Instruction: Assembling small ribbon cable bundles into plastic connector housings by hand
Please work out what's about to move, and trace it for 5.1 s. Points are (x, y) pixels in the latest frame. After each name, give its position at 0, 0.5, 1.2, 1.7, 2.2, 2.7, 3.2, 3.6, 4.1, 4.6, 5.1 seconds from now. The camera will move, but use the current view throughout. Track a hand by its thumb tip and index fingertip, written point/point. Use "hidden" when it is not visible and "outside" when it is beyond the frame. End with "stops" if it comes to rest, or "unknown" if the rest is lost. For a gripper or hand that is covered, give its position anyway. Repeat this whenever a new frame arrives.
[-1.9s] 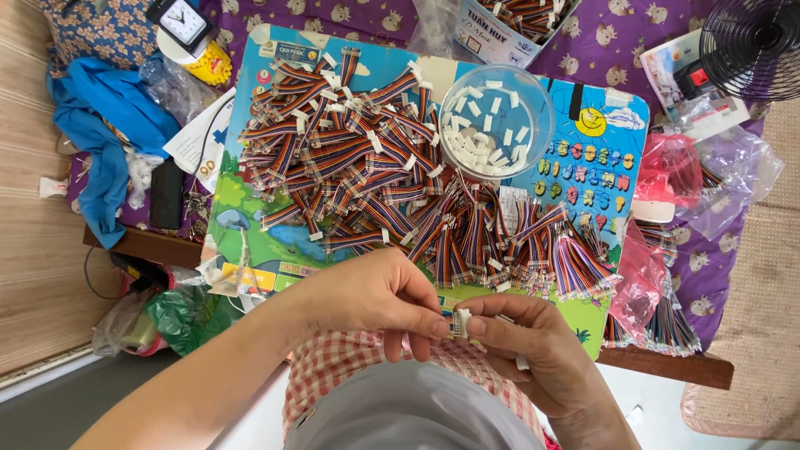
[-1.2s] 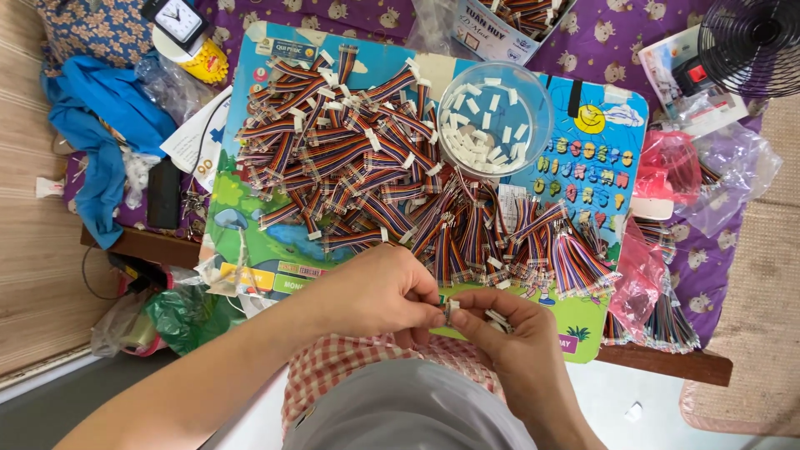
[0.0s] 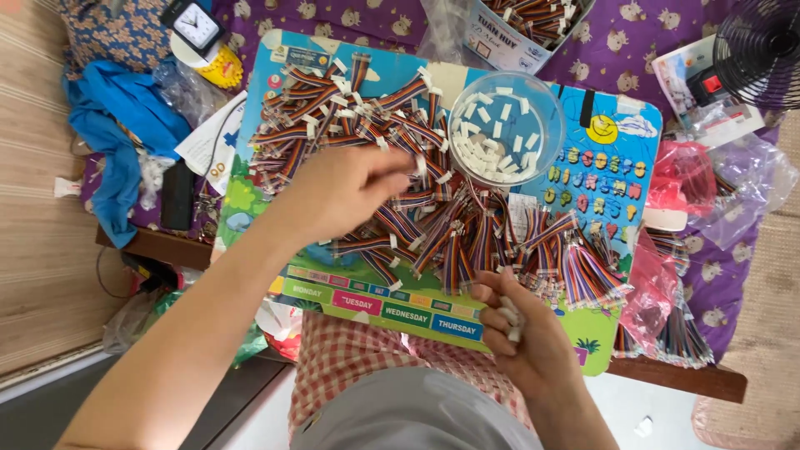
striped ribbon cable: hidden (437, 263) (432, 319) (434, 344) (426, 313) (430, 327) (432, 328) (431, 334) (417, 339) (414, 337) (411, 332)
handful of white connector housings: (510, 319) (461, 334) hidden hidden (489, 322) (488, 327) (494, 338) (498, 347) (504, 359) (496, 340) (491, 338)
left hand: (407, 182)/(416, 165) (433, 275)/(423, 290) (457, 302)/(469, 306) (463, 330)/(441, 352) (454, 296)/(460, 312) (456, 342)/(448, 362) (449, 343)/(442, 362) (451, 346)/(455, 353) (449, 342)/(433, 360) (446, 342)/(430, 356) (440, 339)/(424, 354)
right hand: (505, 272)/(483, 279) (441, 294)/(442, 307) (485, 292)/(460, 283) (482, 301)/(453, 306) (495, 303)/(460, 271) (468, 311)/(456, 286) (460, 328)/(446, 312) (464, 348)/(451, 328) (471, 344)/(462, 330) (467, 338)/(458, 326) (464, 341)/(459, 326)

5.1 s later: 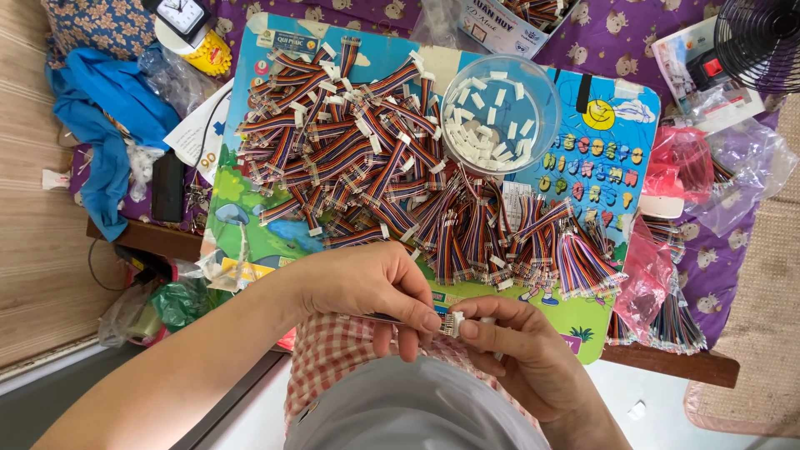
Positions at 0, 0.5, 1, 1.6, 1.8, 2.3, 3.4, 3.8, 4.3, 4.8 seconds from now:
striped ribbon cable: (410, 321) (419, 320) (430, 302) (430, 297) (432, 296) (441, 294) (443, 296) (441, 299) (418, 228) (371, 121)
white connector housing: (458, 324) (456, 321) (453, 303) (450, 302) (454, 300) (464, 292) (457, 293) (455, 294) (437, 226) (397, 101)
handful of white connector housings: (491, 326) (491, 323) (488, 316) (487, 316) (492, 314) (495, 307) (485, 307) (482, 309) hidden hidden
left hand: (440, 328)/(424, 342) (442, 327)/(428, 337) (443, 313)/(435, 337) (436, 308)/(410, 331) (443, 311)/(418, 331) (449, 301)/(442, 299) (438, 295)/(434, 300) (441, 294)/(438, 299) (418, 223)/(414, 237) (424, 282)/(419, 282)
right hand: (464, 330)/(459, 314) (462, 329)/(459, 315) (454, 313)/(455, 304) (446, 314)/(445, 306) (452, 311)/(452, 298) (467, 301)/(465, 292) (459, 300)/(458, 290) (457, 303)/(456, 290) (465, 276)/(453, 287) (443, 289)/(447, 291)

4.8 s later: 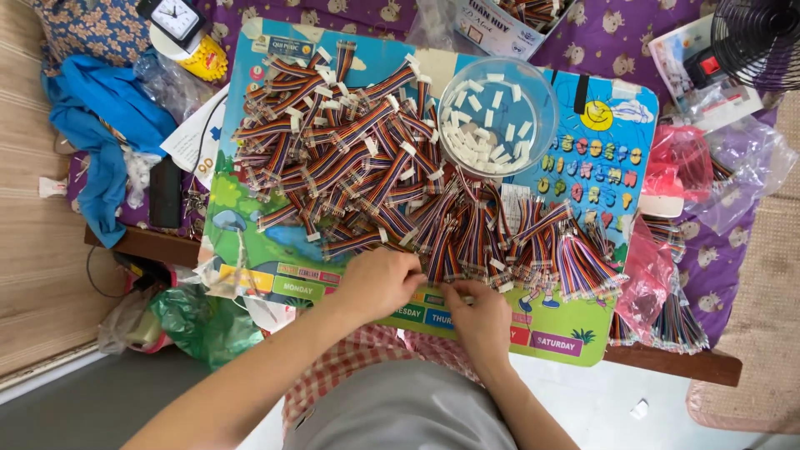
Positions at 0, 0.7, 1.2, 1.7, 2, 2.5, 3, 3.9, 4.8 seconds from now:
striped ribbon cable: (438, 256) (464, 263) (440, 284) (440, 343) (426, 322) (435, 325) (430, 325) (412, 337) (412, 334)
white connector housing: hidden hidden hidden hidden hidden (465, 314) (461, 324) stops
handful of white connector housings: hidden (485, 331) (492, 328) (499, 324) (504, 322) (491, 343) hidden hidden hidden
left hand: (422, 282)/(417, 282) (456, 282)/(456, 284) (451, 271)/(472, 269) (475, 336)/(478, 348) (461, 308)/(469, 313) (451, 325)/(450, 351) (447, 332)/(446, 351) (443, 337)/(440, 352) (440, 338)/(431, 353)
right hand: (441, 289)/(445, 291) (471, 301)/(472, 321) (440, 328)/(455, 363) (485, 293)/(463, 293) (507, 293)/(463, 259) (474, 311)/(468, 298) (469, 327)/(461, 314) (472, 334)/(464, 316) (468, 337)/(461, 320)

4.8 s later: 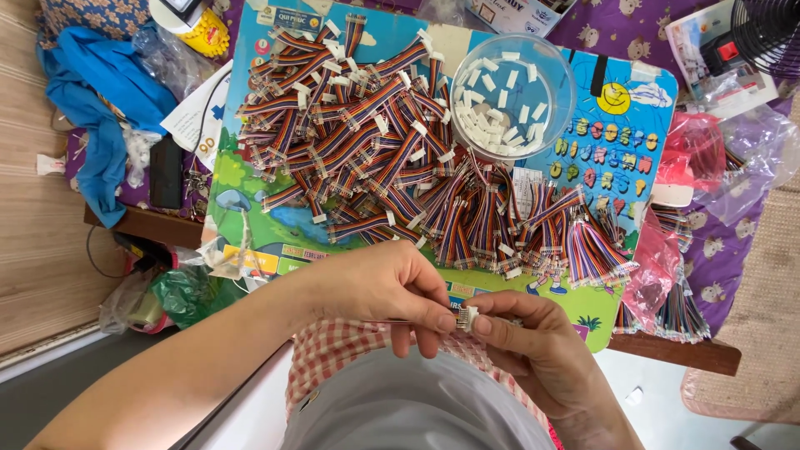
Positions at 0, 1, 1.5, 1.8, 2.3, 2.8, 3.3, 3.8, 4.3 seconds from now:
striped ribbon cable: (422, 321) (431, 320) (432, 314) (435, 316) (434, 316) (442, 301) (442, 301) (382, 93) (398, 76)
white connector housing: (470, 318) (464, 321) (464, 314) (456, 319) (472, 313) (466, 307) (463, 309) (413, 75) (430, 69)
handful of white connector housings: hidden (505, 328) (503, 323) (498, 330) (514, 320) (504, 319) (497, 325) (488, 310) (481, 298)
left hand: (454, 326)/(443, 341) (447, 327)/(435, 336) (449, 324)/(436, 334) (446, 326)/(430, 338) (456, 302)/(439, 330) (451, 309)/(429, 341) (448, 308)/(414, 311) (415, 151)/(414, 82) (462, 262)/(448, 276)
right hand: (479, 325)/(472, 308) (465, 327)/(466, 314) (469, 320)/(470, 307) (453, 327)/(455, 312) (472, 315)/(474, 300) (463, 308)/(462, 300) (457, 314)/(458, 304) (480, 278)/(468, 282) (452, 282)/(445, 275)

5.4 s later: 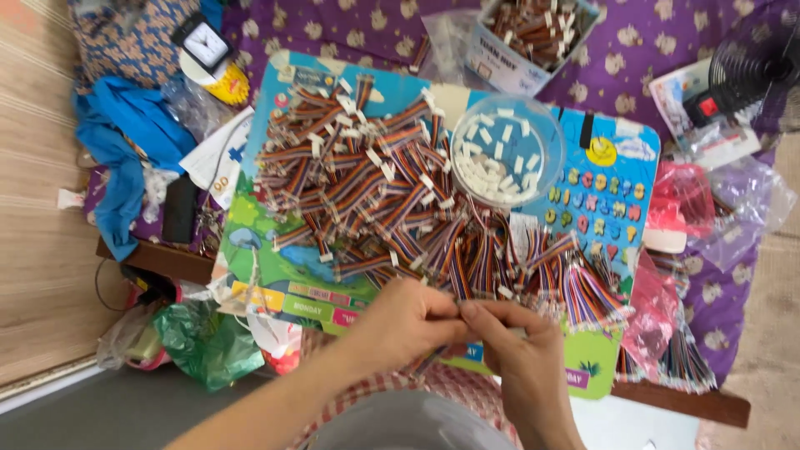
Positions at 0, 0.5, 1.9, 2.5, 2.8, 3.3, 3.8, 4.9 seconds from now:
striped ribbon cable: (440, 344) (428, 319) (414, 376) (426, 366) (415, 360) (422, 355) (428, 341) (434, 331)
white connector housing: hidden (464, 315) (463, 368) (461, 365) (457, 361) (451, 359) (447, 347) (454, 335)
handful of white connector housings: hidden (482, 343) hidden hidden (495, 361) (491, 361) (486, 359) (491, 354)
left hand: (477, 331)/(458, 354) (447, 318)/(446, 341) (443, 371)/(428, 389) (442, 368)/(431, 379) (439, 362)/(426, 375) (436, 365)/(425, 372) (438, 353)/(425, 363) (440, 335)/(423, 364)
right hand: (467, 307)/(460, 312) (476, 306)/(461, 285) (464, 368)/(459, 347) (465, 362)/(456, 346) (459, 366)/(457, 344) (458, 364)/(453, 345) (444, 356)/(446, 342) (448, 341)/(448, 329)

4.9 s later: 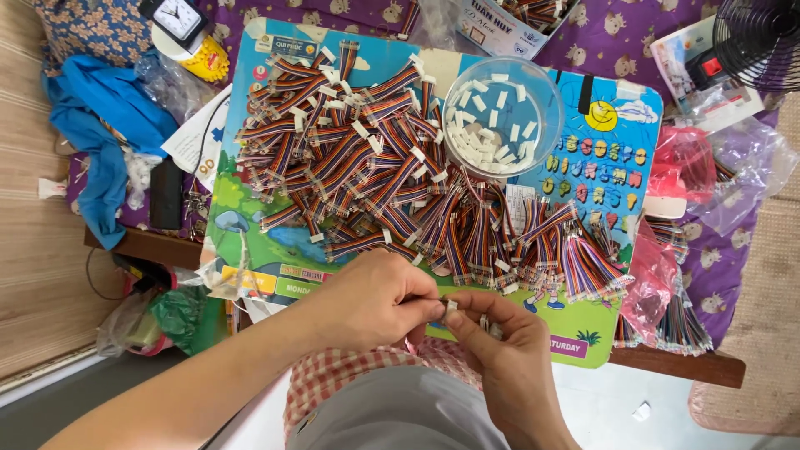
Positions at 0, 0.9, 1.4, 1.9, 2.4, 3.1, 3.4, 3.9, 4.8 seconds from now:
striped ribbon cable: (429, 305) (313, 253) (313, 262) stops
striped ribbon cable: hidden (480, 238) (469, 275) (457, 292) (445, 338) (442, 331) (442, 333) (420, 348) (410, 341)
white connector housing: (450, 307) (337, 285) (337, 285) (337, 285) (337, 285) (337, 285) (337, 285) (337, 285) hidden
white connector housing: hidden hidden hidden hidden hidden (470, 327) (470, 332) (473, 337) (473, 343)
left hand: (437, 309)/(420, 339) (342, 260)/(342, 236) (464, 283)/(475, 280) (470, 277)/(486, 284) (486, 317)/(492, 325) (462, 344)/(465, 356) (460, 344)/(460, 360) (453, 350)/(452, 365) (456, 351)/(445, 367)
right hand: (446, 315)/(446, 302) (456, 283)/(476, 275) (467, 303)/(464, 305) (457, 327)/(455, 353) (488, 293)/(472, 288) (472, 326)/(464, 291) (479, 333)/(467, 316) (482, 344)/(474, 323) (483, 352)/(475, 329)

